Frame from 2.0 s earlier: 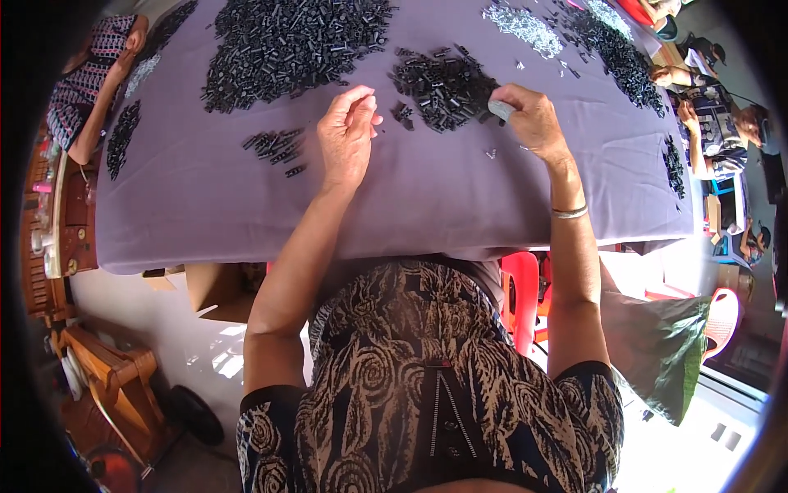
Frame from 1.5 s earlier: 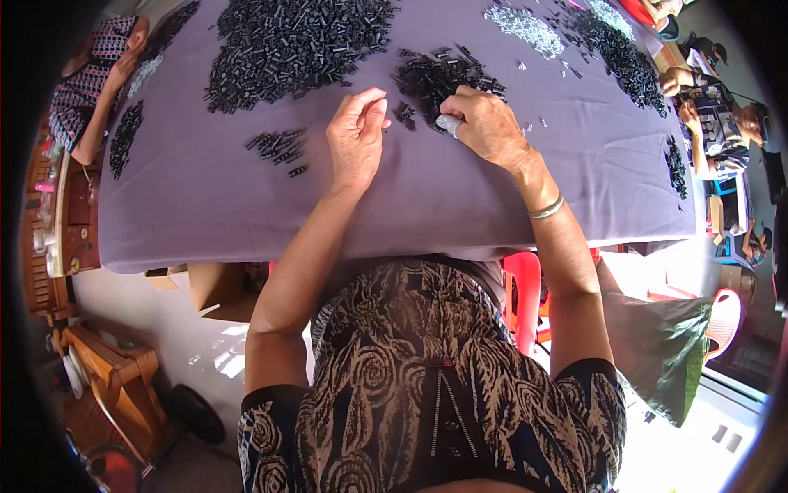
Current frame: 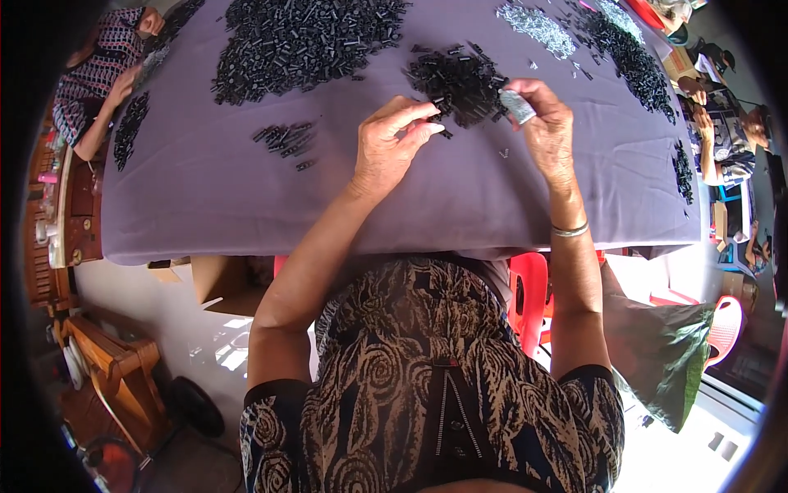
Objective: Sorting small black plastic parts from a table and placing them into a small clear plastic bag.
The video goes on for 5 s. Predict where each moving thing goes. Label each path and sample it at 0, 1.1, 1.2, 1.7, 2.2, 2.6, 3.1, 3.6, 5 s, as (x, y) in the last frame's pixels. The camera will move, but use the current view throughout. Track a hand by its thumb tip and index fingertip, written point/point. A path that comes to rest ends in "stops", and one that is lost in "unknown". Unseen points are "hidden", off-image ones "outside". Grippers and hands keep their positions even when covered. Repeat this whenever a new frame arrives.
small black plastic part: (435, 120) (437, 118) (434, 120) (439, 121) (429, 110) (425, 108) (426, 110) (432, 114) (422, 104)
left hand: (436, 129)/(435, 109) (438, 130)/(436, 113) (438, 131)/(435, 113) (440, 131)/(437, 116) (433, 121)/(431, 108) (426, 116)/(426, 103) (428, 119)/(427, 105) (434, 123)/(433, 108) (426, 112)/(421, 98)
right hand: (509, 99)/(508, 91) (496, 133)/(492, 127) (475, 120)/(470, 115) (447, 113)/(443, 108) (465, 83)/(459, 84) (516, 115)/(511, 112) (498, 154)/(501, 149) (457, 100)/(450, 98) (474, 122)/(470, 115)

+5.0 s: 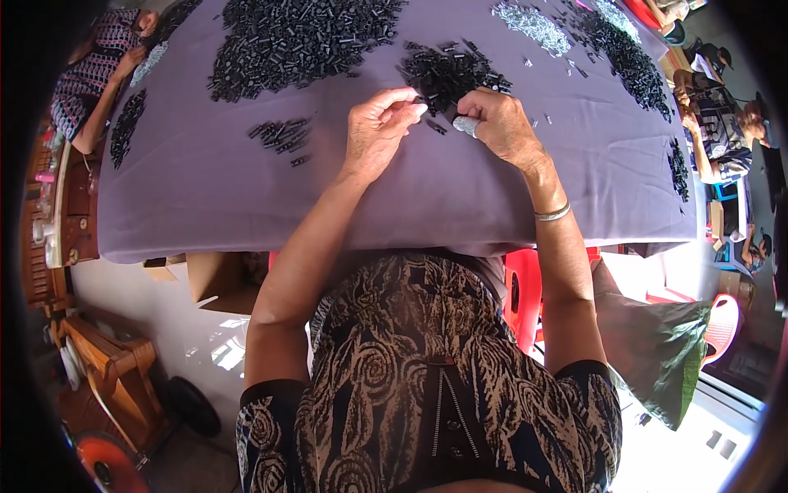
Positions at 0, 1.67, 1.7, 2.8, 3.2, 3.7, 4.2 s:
small black plastic part: (419, 101) (430, 114) (428, 115) hidden hidden (434, 100) hidden
left hand: (423, 108)/(418, 95) (428, 116)/(435, 117) (427, 116)/(435, 119) (430, 114)/(433, 118) (432, 115)/(436, 119) (428, 111)/(432, 96) (439, 109)/(446, 91)
right hand: (470, 120)/(466, 112) (436, 104)/(434, 100) (438, 104)/(433, 99) (433, 102)/(440, 106) (430, 98)/(440, 109) (458, 72)/(449, 120) (443, 96)/(429, 130)

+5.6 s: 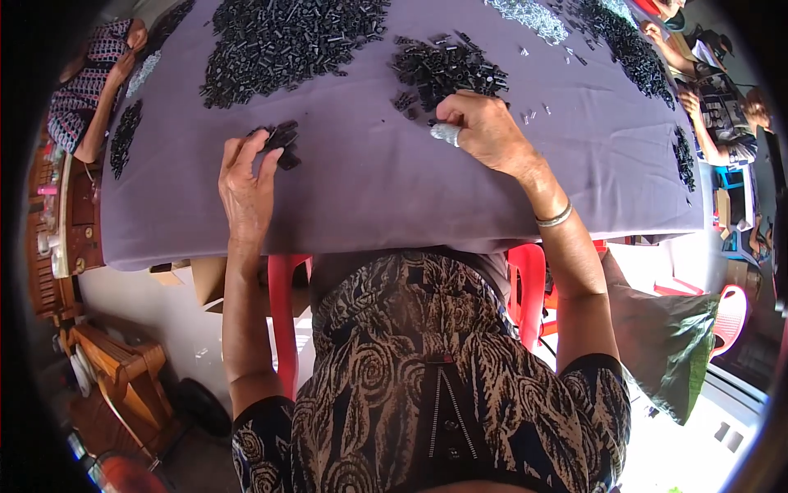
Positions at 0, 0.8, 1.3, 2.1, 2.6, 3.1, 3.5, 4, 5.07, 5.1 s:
small black plastic part: hidden (391, 118) (422, 113) (434, 122) (431, 117) (427, 114) stops
left hand: (277, 148)/(271, 134) (397, 122)/(398, 113) (426, 121)/(426, 107) (435, 131)/(433, 118) (433, 126)/(432, 116) (429, 119)/(428, 109) (412, 100)/(417, 108) (415, 105)/(421, 106) (413, 104)/(423, 112) (413, 104)/(423, 113)
right hand: (443, 127)/(446, 119) (419, 143)/(422, 125) (516, 109)/(512, 99) (471, 119)/(473, 117) (451, 105)/(441, 99) (450, 106)/(444, 100) (438, 111)/(433, 107) stops

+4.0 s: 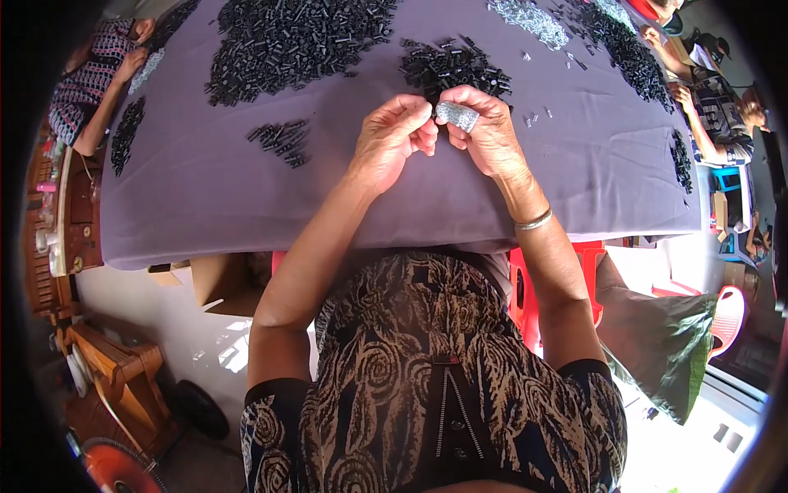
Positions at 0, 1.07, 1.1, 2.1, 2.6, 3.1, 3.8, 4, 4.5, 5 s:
left hand: (422, 106)/(428, 107) (420, 105)/(429, 114) (420, 105)/(430, 114) (425, 107)/(433, 117) (430, 112)/(436, 106) (433, 126)/(436, 107) (422, 113)/(419, 100) (423, 114)/(420, 102) (427, 113)/(426, 102) (431, 119)/(432, 105)
right hand: (447, 107)/(443, 102) (448, 109)/(442, 103) (448, 109)/(442, 103) (457, 108)/(451, 96) (444, 116)/(445, 109) (452, 117)/(446, 110) (497, 97)/(489, 89) (465, 110)/(460, 103) (457, 117)/(455, 110) (459, 105)/(456, 100)

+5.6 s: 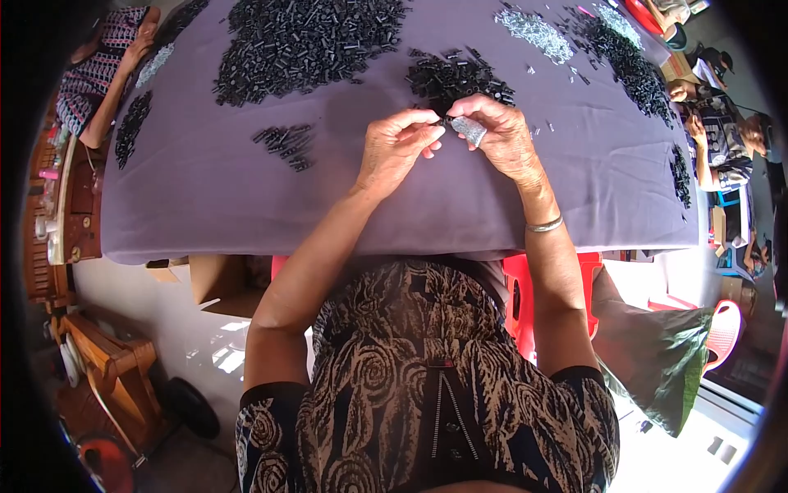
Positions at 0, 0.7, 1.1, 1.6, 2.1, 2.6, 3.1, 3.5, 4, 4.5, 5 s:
small black plastic part: (442, 122) (441, 124) (440, 119) (468, 113) hidden hidden hidden hidden hidden hidden hidden
left hand: (439, 131)/(439, 119) (439, 134)/(439, 119) (437, 128)/(436, 117) (466, 124)/(464, 111) (492, 129)/(492, 103) (512, 128)/(514, 117) (414, 139)/(411, 122) (317, 155)/(311, 141) (401, 127)/(405, 116) (425, 120)/(429, 108) (441, 129)/(447, 110)
right hand: (458, 125)/(453, 112) (453, 127)/(450, 117) (454, 124)/(446, 111) (493, 102)/(457, 119) (502, 106)/(496, 137) (508, 118)/(483, 127) (447, 120)/(447, 153) (480, 120)/(484, 112) (486, 116)/(474, 107) (477, 122)/(472, 114) (467, 127)/(471, 117)

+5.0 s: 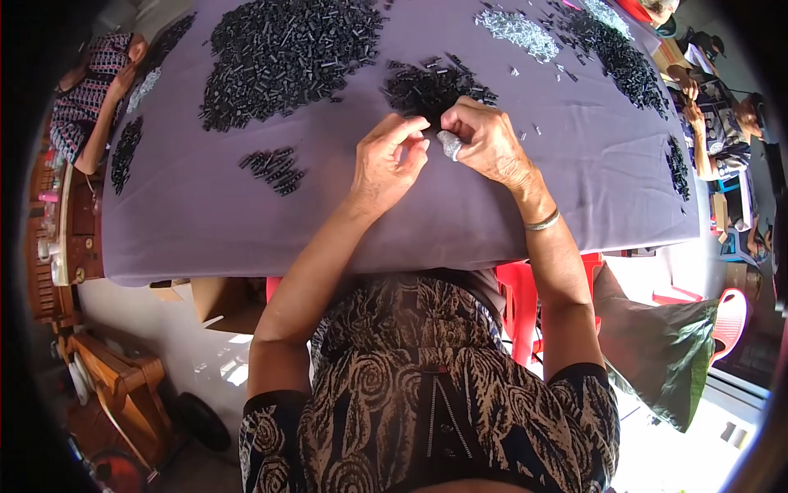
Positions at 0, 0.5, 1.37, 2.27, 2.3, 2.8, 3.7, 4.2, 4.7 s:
left hand: (422, 142)/(426, 123) (418, 138)/(414, 109) (412, 126)/(415, 111) (424, 133)/(431, 122) (425, 135)/(432, 123) (429, 144)/(434, 134) (425, 141)/(426, 126) (425, 140)/(423, 130) (421, 137)/(420, 126)
right hand: (448, 138)/(452, 128) (439, 133)/(436, 117) (503, 113)/(502, 105) (470, 151)/(475, 150) (465, 142)/(470, 141) (435, 127)/(433, 124) (441, 121)/(435, 113) (438, 120)/(434, 113) (431, 128)/(426, 116)

